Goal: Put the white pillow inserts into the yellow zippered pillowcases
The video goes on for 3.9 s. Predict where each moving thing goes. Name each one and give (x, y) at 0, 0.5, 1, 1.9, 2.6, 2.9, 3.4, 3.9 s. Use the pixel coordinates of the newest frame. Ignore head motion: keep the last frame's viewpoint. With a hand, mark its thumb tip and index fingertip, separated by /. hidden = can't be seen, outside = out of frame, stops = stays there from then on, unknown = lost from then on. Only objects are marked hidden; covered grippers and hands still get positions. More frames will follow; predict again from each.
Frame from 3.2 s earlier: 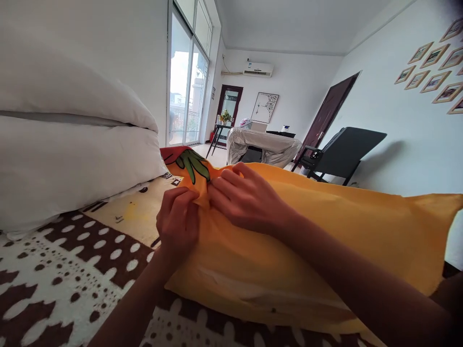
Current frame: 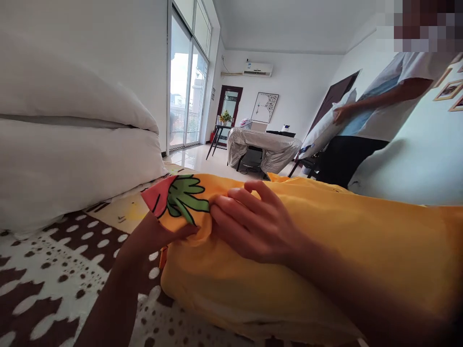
yellow zippered pillowcase with white insert: (297, 262) (298, 262) (287, 261) (295, 261) (293, 257) (293, 255) stops
left hand: (198, 221)/(199, 197) (192, 195)/(193, 185) (208, 232)/(205, 195) (189, 204)/(185, 194) (198, 206)/(188, 194) (200, 215)/(196, 199) (194, 214)/(205, 205) (203, 215)/(201, 202)
right hand: (218, 218)/(218, 219) (220, 216)/(219, 221) (224, 203)/(210, 192) (208, 190)/(202, 182) (204, 188)/(206, 188) (208, 181)/(204, 183) (209, 175)/(208, 180) (215, 167)/(221, 180)

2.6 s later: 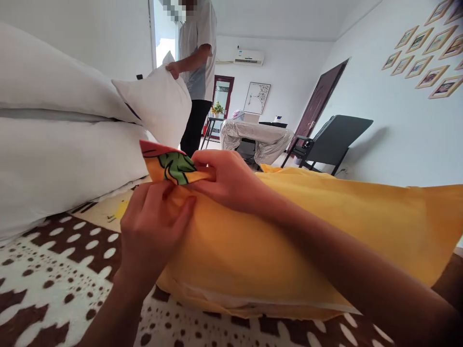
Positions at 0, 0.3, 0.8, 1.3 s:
left hand: (185, 200)/(173, 189) (188, 210)/(183, 193) (181, 209)/(191, 199) (191, 209)/(189, 196)
right hand: (190, 181)/(192, 181) (192, 172)/(189, 175) (192, 166)/(193, 171) (199, 157)/(207, 171)

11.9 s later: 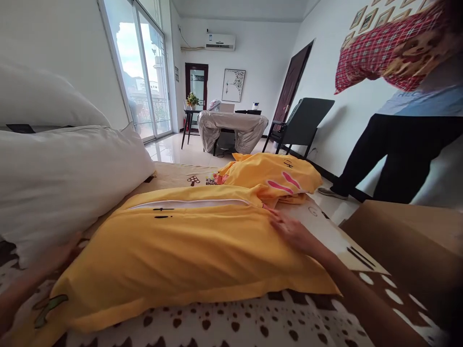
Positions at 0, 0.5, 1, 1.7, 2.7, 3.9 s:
yellow zippered pillowcase with white insert: (192, 249) (188, 253) (196, 249) (192, 241) (200, 227) (191, 259)
right hand: (269, 220)/(265, 212) (286, 245)/(279, 252) (260, 209)/(261, 205) (258, 209)/(249, 201) (265, 201)/(262, 194) (272, 204)/(265, 204)

